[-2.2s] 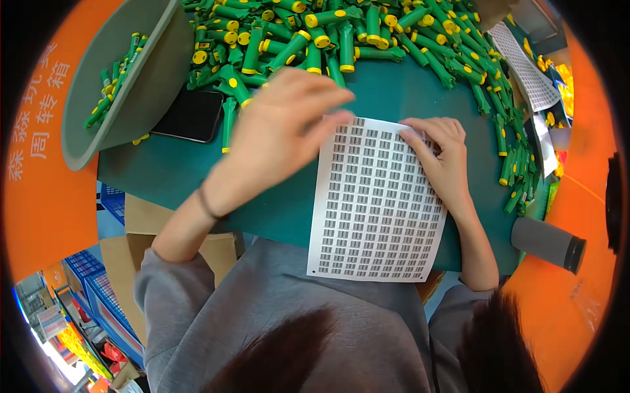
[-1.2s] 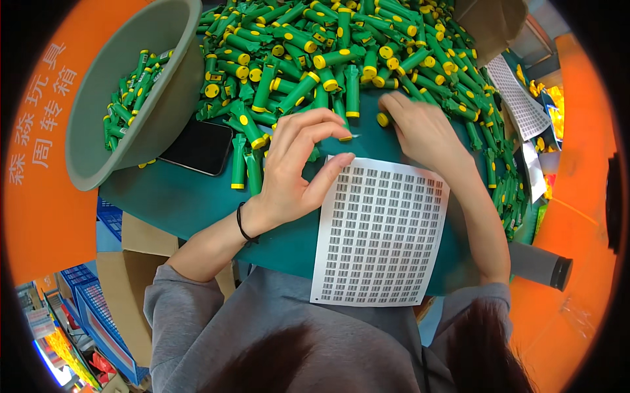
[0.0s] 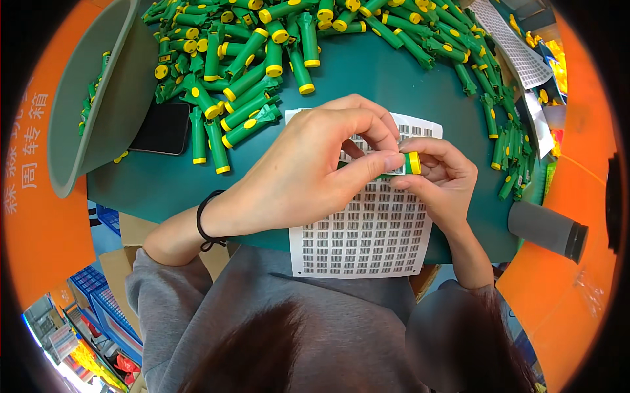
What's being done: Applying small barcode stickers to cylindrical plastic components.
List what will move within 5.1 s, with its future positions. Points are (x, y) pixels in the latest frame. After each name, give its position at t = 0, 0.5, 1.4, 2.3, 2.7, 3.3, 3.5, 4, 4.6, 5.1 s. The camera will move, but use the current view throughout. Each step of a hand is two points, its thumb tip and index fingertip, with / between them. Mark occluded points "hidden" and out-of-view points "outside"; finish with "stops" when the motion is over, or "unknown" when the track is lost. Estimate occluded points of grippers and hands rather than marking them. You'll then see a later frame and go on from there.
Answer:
green cylinder with yellow cap: (386, 164) (382, 164) (219, 44) hidden hidden hidden hidden hidden hidden hidden
green cylinder with yellow cap: (309, 41) (309, 41) (309, 41) (309, 41) (309, 41) (362, 149) (369, 152) (363, 158) (77, 63) hidden
small barcode sticker: hidden hidden (310, 115) (292, 119) (316, 127) (366, 147) (378, 152) (383, 158) hidden hidden
left hand: (390, 163)/(388, 157) (393, 162)/(390, 157) (178, 98)/(192, 78) (296, 124)/(296, 113) (301, 131)/(301, 121) (356, 145)/(356, 138) (363, 149)/(359, 142) (376, 152)/(370, 144) (94, 64)/(89, 46) (295, 149)/(276, 108)
right hand: (393, 182)/(399, 143) (392, 189)/(404, 146) (447, 124)/(399, 84) (382, 119)/(383, 116) (316, 64)/(336, 40) (386, 164)/(391, 123) (388, 175)/(398, 131) (386, 177)/(394, 137) (432, 146)/(437, 107) (427, 152)/(435, 113)

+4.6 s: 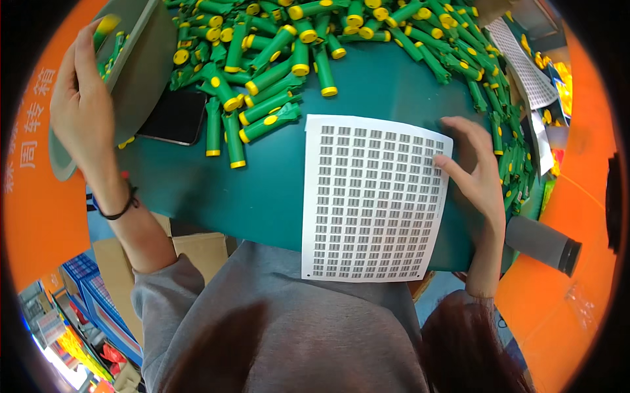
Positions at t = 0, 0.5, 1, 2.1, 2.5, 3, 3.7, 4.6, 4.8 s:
white barcode sticker sheet: (376, 199) (376, 202) (378, 219) (344, 310) (350, 244) (355, 199) (351, 197) (336, 205) (337, 206)
left hand: (122, 33)/(119, 14) (317, 148)/(302, 107) (322, 169)/(325, 132) (319, 232)/(317, 225) (339, 192)/(329, 160) (409, 140)/(420, 125) (395, 137)/(400, 125) (387, 145)/(393, 133) (386, 142)/(392, 134)
right hand: (443, 158)/(450, 122) (437, 163)/(448, 127) (445, 172)/(450, 152) (445, 235)/(451, 225) (418, 176)/(414, 171) (426, 140)/(418, 129) (413, 141)/(404, 134) stops

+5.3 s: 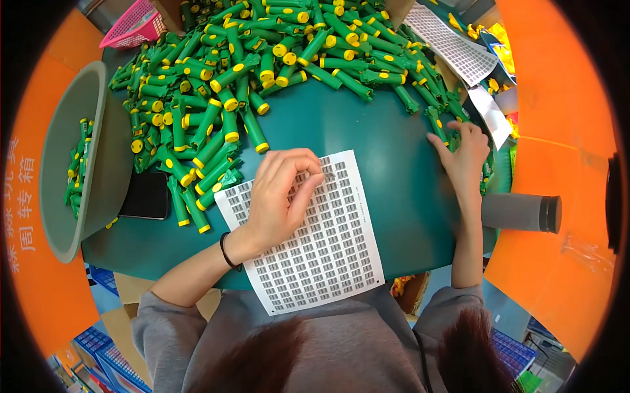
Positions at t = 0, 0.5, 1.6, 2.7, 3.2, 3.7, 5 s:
white barcode sticker sheet: (303, 234) (303, 234) (303, 234) (302, 246) (303, 245) (302, 246) (292, 245)
green cylinder with yellow cap: (437, 126) (326, 170) (317, 185) hidden hidden hidden hidden
green cylinder with yellow cap: (352, 84) (352, 84) (352, 84) (352, 84) (352, 84) (352, 84) (326, 173)
small barcode sticker: (324, 175) (316, 128) (326, 184) hidden hidden hidden hidden
small barcode sticker: hidden hidden hidden hidden hidden (334, 176) (320, 167)
left hand: (315, 177)/(314, 172) (321, 184)/(299, 132) (314, 187)/(311, 180) (327, 182)/(326, 163) (325, 184)/(325, 175) (323, 182)/(322, 174) (304, 173)/(297, 158)
right hand: (438, 135)/(453, 125) (342, 173)/(332, 164) (339, 194)/(330, 166) (350, 166)/(347, 168) (349, 170)/(346, 172) (349, 170)/(347, 171) (346, 184)/(343, 155)

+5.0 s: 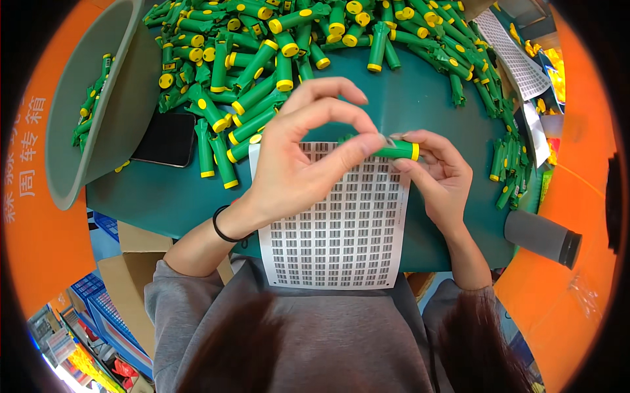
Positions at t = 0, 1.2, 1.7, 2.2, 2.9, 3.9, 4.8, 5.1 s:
green cylinder with yellow cap: (384, 148) (366, 165) (371, 171) hidden hidden hidden hidden hidden
green cylinder with yellow cap: (378, 46) (378, 46) (378, 46) (378, 46) (378, 46) (384, 152) (380, 160) (380, 162)
small barcode sticker: (387, 140) (387, 165) (389, 171) hidden hidden hidden hidden hidden
small barcode sticker: hidden hidden hidden hidden hidden (404, 150) (406, 163) (404, 164)
left hand: (368, 143)/(363, 124) (379, 165)/(375, 143) (386, 154)/(380, 178) (157, 64)/(147, 44) (364, 163)/(368, 153) (391, 152)/(390, 142) (395, 166)/(393, 157) (391, 165)/(390, 156)
right hand: (401, 166)/(405, 134) (389, 184)/(390, 150) (387, 190)/(391, 154) (394, 155)/(397, 147) (407, 129)/(400, 139) (407, 170)/(414, 144) (401, 182)/(412, 145) unknown

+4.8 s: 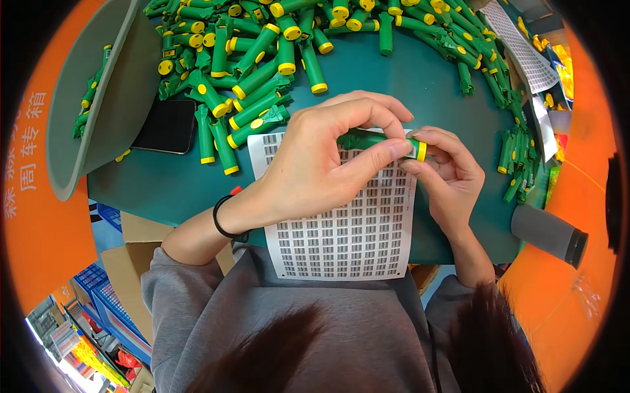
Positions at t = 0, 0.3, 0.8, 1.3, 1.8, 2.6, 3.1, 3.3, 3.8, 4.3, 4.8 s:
white barcode sticker sheet: (336, 208) (336, 208) (336, 208) (336, 208) (340, 212) (361, 183) stops
green cylinder with yellow cap: (382, 143) (382, 145) (380, 145) (355, 130) hidden hidden hidden hidden hidden hidden hidden
green cylinder without cap: (386, 32) (386, 32) (386, 32) (386, 32) (386, 32) (396, 27) (386, 131) (389, 134) (386, 137) (373, 144) (384, 145)
small barcode sticker: (409, 148) (407, 149) (403, 149) (376, 136) hidden hidden hidden hidden hidden hidden hidden
small barcode sticker: hidden hidden hidden hidden hidden (362, 131) (408, 136) (409, 141) (408, 142) stops
left hand: (397, 150)/(396, 142) (394, 149)/(393, 141) (393, 149)/(391, 137) (366, 106)/(360, 112) (352, 150)/(352, 132) (351, 135)/(351, 124) (394, 135)/(395, 124) (396, 140)/(396, 129) (394, 140)/(390, 128) (396, 130)/(391, 148) (392, 138)/(393, 139)

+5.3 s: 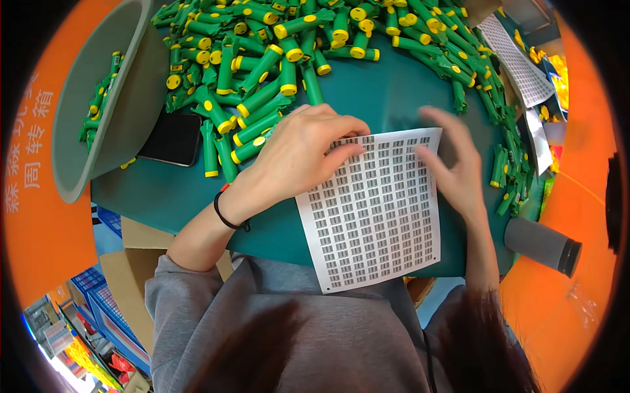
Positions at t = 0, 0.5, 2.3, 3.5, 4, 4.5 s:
white barcode sticker sheet: (372, 209) (350, 217) stops
green cylinder with yellow cap: (459, 96) (459, 96) (364, 163) (386, 159) (395, 185) (393, 176)
small barcode sticker: hidden (362, 144) (385, 167) hidden hidden hidden
left hand: (357, 149)/(360, 131) (351, 150)/(354, 143) (367, 164)/(365, 156) (366, 176)/(377, 145) (372, 190)/(388, 165) (372, 184)/(385, 157)
right hand: (436, 141)/(443, 115) (411, 146)/(405, 143) (388, 186)/(391, 149) (401, 192)/(412, 157) (397, 193)/(403, 168) (397, 189)/(408, 161)

